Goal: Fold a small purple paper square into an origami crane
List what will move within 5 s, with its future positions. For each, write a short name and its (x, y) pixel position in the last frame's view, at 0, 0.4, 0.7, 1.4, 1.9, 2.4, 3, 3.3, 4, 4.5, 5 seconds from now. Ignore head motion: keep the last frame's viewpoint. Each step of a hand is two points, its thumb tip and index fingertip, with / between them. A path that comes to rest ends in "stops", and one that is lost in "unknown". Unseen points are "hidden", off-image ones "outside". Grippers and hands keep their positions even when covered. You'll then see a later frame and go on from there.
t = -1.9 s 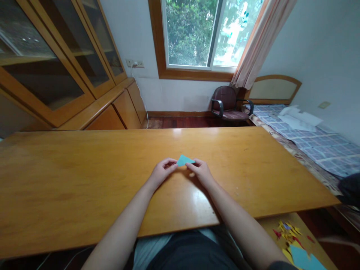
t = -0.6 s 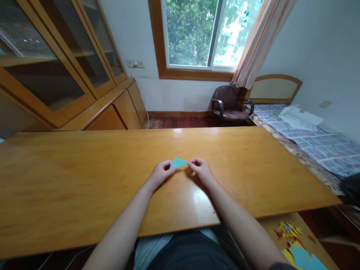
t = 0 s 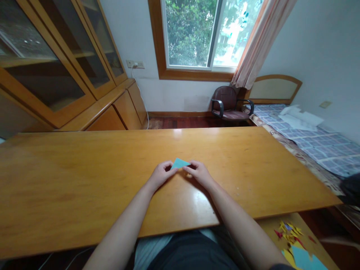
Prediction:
right hand: (184, 168)/(185, 169) (186, 166)/(187, 168) (187, 165)/(188, 168) (190, 162)/(191, 166) (192, 161)/(193, 164) (190, 162)/(190, 165) (191, 162)/(190, 165) (188, 163)/(187, 161) (185, 167)/(181, 162) (184, 168)/(182, 166) (183, 170)/(180, 171)

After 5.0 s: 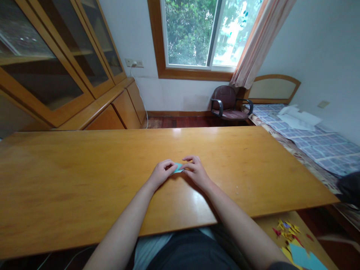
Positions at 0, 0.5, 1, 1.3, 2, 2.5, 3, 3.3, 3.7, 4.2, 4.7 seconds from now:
left hand: (177, 166)/(176, 172) (174, 162)/(174, 166) (173, 164)/(170, 164) (174, 164)/(171, 158) (176, 166)/(174, 160) (177, 170)/(179, 165) (179, 168)/(176, 171) (181, 172)/(178, 165) (180, 170)/(179, 168) (180, 170)/(178, 162) (181, 170)/(179, 165)

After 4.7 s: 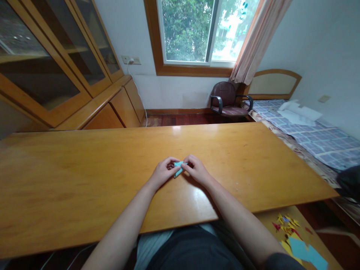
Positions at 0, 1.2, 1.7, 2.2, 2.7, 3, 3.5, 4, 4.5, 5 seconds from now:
left hand: (181, 167)/(179, 163) (179, 166)/(176, 161) (177, 165)/(179, 162) (180, 167)/(181, 162) (180, 167)/(181, 161) (179, 165)/(178, 155) (180, 166)/(179, 161) (179, 164)/(178, 167) stops
right hand: (182, 165)/(184, 167) (181, 168)/(181, 170) (182, 165)/(183, 167) (182, 164)/(185, 165) (182, 163)/(185, 165) (182, 164)/(184, 156) stops

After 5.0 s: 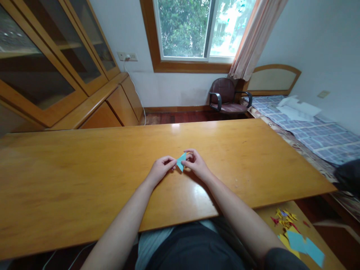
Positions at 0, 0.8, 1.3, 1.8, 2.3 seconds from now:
right hand: (182, 163)/(185, 153) (182, 162)/(185, 152) (183, 160)/(186, 152) (187, 155)/(191, 149) (186, 157)/(188, 150)

